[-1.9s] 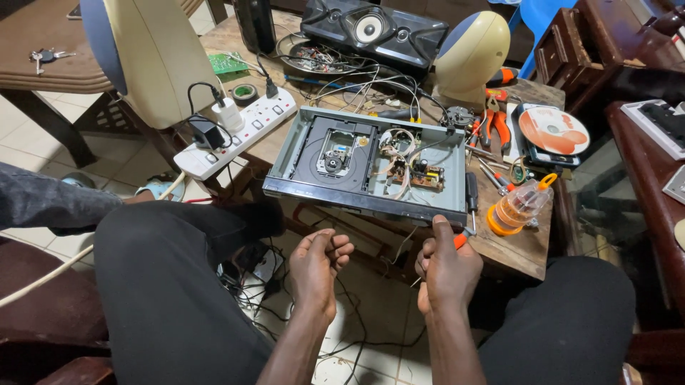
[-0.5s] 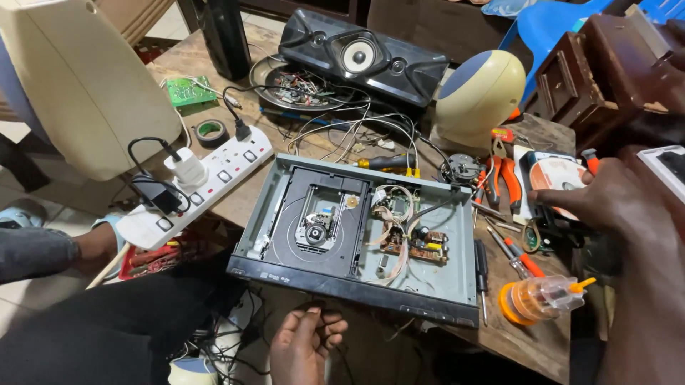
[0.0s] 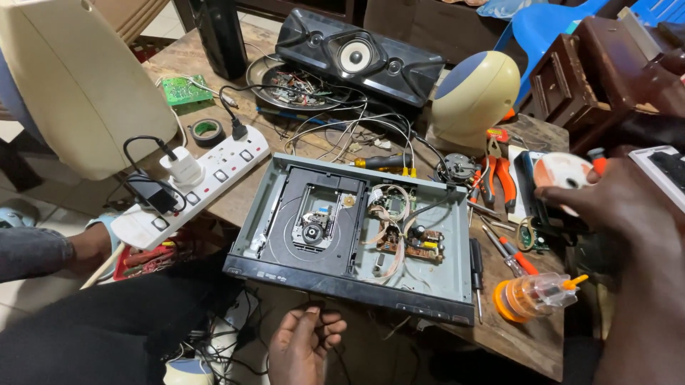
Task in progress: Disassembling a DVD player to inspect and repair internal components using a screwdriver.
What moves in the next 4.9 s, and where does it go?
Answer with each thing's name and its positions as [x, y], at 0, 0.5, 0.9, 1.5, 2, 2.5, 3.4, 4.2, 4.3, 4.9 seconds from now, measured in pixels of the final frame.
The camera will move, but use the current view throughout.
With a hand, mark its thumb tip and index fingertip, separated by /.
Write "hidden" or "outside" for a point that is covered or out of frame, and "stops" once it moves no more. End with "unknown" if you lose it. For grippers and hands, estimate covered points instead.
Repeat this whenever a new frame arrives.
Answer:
orange and white disc: [563, 180] [634, 91] [336, 227] [311, 234] stops
black plastic disc clamp bracket: [548, 205] [548, 205] [548, 205] [548, 205] [548, 205] [548, 205] [548, 205] [564, 192] [566, 189] [592, 173]
orange screwdriver with grey cap: [599, 165] [484, 184] [348, 207] [323, 207] [332, 210] [324, 212] [638, 178] [626, 198] [631, 193] [682, 189]
right hand: [551, 195]/[599, 190] [617, 176]/[601, 118] [331, 271]/[352, 219] [306, 281]/[325, 216] [316, 277]/[334, 219] [320, 266]/[323, 218] [582, 188]/[611, 199] [581, 220]/[615, 187] [585, 218]/[610, 207] [614, 202]/[630, 199]

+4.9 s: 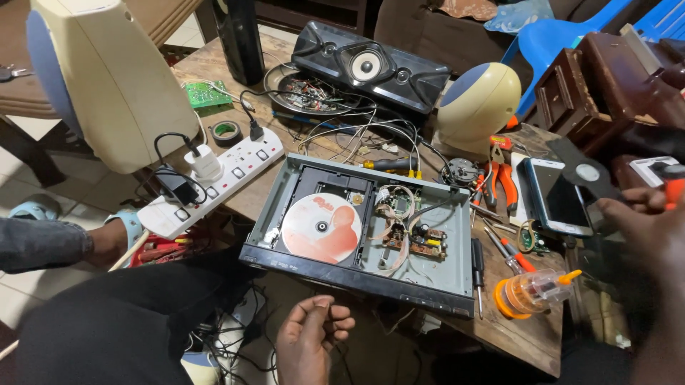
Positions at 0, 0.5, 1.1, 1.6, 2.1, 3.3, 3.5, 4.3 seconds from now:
black plastic disc clamp bracket: [586, 174] [400, 195] [316, 197] [303, 202] [314, 209] [308, 215] stops
orange screwdriver with grey cap: [673, 192] [526, 196] [432, 191] [404, 199] [401, 212] [374, 220] stops
left hand: [321, 305]/[329, 302] [277, 222]/[279, 174] [279, 207]/[286, 201] [270, 203]/[273, 190] [260, 208]/[263, 190] [256, 222]/[279, 203] stops
right hand: [609, 205]/[625, 201] [465, 235]/[496, 232] [397, 211]/[429, 221] [367, 233]/[403, 232] [368, 236]/[372, 211] [354, 238]/[361, 229] [354, 238]/[362, 229] [354, 243]/[352, 217]

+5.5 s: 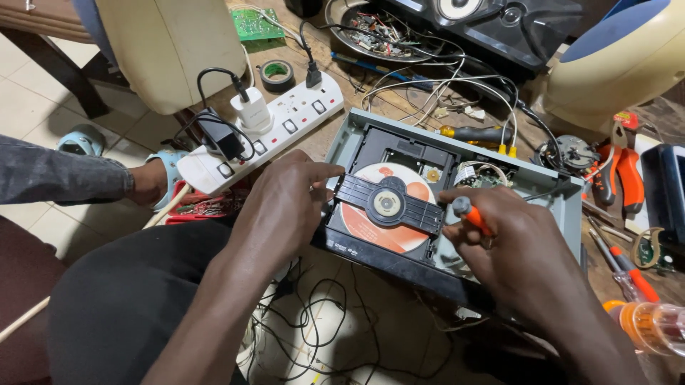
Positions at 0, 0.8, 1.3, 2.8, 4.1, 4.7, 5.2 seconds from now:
black plastic disc clamp bracket: [387, 203] [388, 203] [387, 204] [401, 197] [423, 224] [402, 186] [392, 191]
orange screwdriver with grey cap: [474, 217] [470, 212] [467, 210] [555, 199] [520, 198] [478, 162] [461, 161]
left hand: [314, 196]/[338, 174] [318, 202]/[340, 175] [326, 196]/[346, 176] [383, 196]/[394, 174] [388, 201]/[391, 184] [329, 200]/[335, 170] [332, 194]/[349, 169]
right hand: [455, 243]/[442, 206] [445, 241]/[445, 211] [443, 240]/[448, 210] [479, 218]/[532, 236] [455, 234]/[516, 242] [425, 195]/[466, 199] [413, 195]/[452, 196]

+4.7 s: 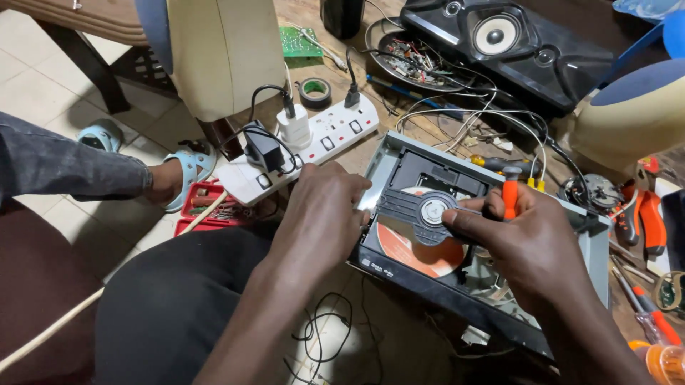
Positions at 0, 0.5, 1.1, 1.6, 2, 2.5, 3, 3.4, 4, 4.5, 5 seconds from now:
black plastic disc clamp bracket: [433, 212] [425, 215] [422, 221] [421, 223] [420, 226] [443, 246] [439, 237] [427, 226] [417, 223] [423, 239] [433, 241]
orange screwdriver with grey cap: [511, 196] [494, 193] [495, 201] [508, 245] [529, 258] [605, 272] [638, 289] outside [676, 290] [614, 304] outside
left hand: [358, 218]/[367, 189] [361, 212]/[378, 189] [365, 210]/[379, 202] [367, 208]/[380, 198] [386, 219]/[379, 201] [449, 265]/[482, 229] [450, 261]/[488, 205] [446, 256]/[485, 205] [443, 266]/[477, 206] [390, 252]/[397, 219] [345, 258]/[332, 223]
right hand: [455, 222]/[497, 230] [443, 221]/[484, 226] [445, 225]/[471, 226] [470, 261]/[475, 252] [480, 273]/[488, 242] [543, 257]/[555, 279] [569, 268]/[579, 275] [677, 264]/[624, 290] [650, 272]/[589, 275] [575, 299]/[584, 308] outside

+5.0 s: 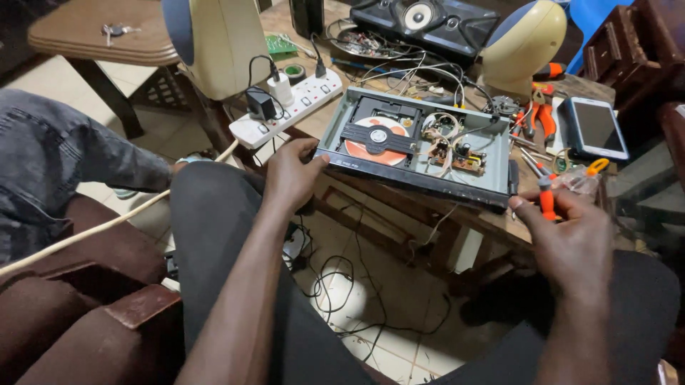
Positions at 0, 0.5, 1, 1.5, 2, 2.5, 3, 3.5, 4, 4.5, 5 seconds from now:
orange screwdriver with grey cap: [547, 201] [524, 214] [524, 213] [522, 214] [503, 210] [519, 209] [502, 209] [486, 207] [485, 206] [498, 212] [504, 211]
left hand: [323, 161]/[313, 146] [318, 164]/[309, 156] [310, 166]/[310, 158] [315, 164]/[310, 159] [318, 164]/[305, 164] [318, 164]/[304, 166] [318, 163]/[305, 166] [319, 163]/[306, 167] [321, 163]/[313, 164] [331, 116]/[325, 103] [323, 110]/[326, 106]
right hand: [517, 205]/[526, 202] [493, 207]/[502, 211] [499, 205]/[506, 209] [496, 205]/[505, 208] [484, 201]/[508, 207] [505, 201]/[509, 209] [469, 192]/[511, 203] [456, 191]/[512, 197] [460, 190]/[515, 197] [485, 193]/[512, 198] [495, 192]/[509, 196]

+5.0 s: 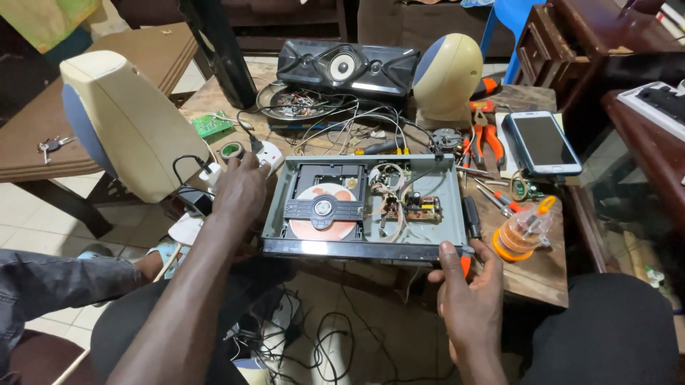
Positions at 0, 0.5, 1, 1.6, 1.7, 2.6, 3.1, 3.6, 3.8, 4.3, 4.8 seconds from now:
black plastic disc clamp bracket: [323, 209] [323, 209] [323, 209] [323, 209] [323, 209] [323, 209] [323, 209] [323, 209] [323, 209] [308, 208] [312, 212]
orange screwdriver with grey cap: [466, 264] [470, 261] [483, 264] [572, 275] [663, 234] [527, 85] [455, 122] [461, 118] [528, 92] [374, 180] [365, 195]
left hand: [260, 177]/[264, 171] [264, 175]/[264, 162] [258, 227]/[248, 212] [275, 247]/[253, 227] [275, 247]/[253, 226] [247, 231]/[241, 220] [235, 246]/[231, 235] [242, 239]/[240, 231] [257, 225]/[256, 222] [295, 232]/[295, 226] [311, 236]/[290, 194]
right hand: [450, 247]/[469, 241] [456, 248]/[472, 240] [465, 253]/[483, 249] [538, 273]/[540, 303] [615, 228]/[596, 247] [509, 98]/[519, 72] [454, 133]/[453, 127] [457, 130]/[464, 126] [504, 108]/[497, 102] [353, 195]/[354, 196] [368, 211]/[345, 205]

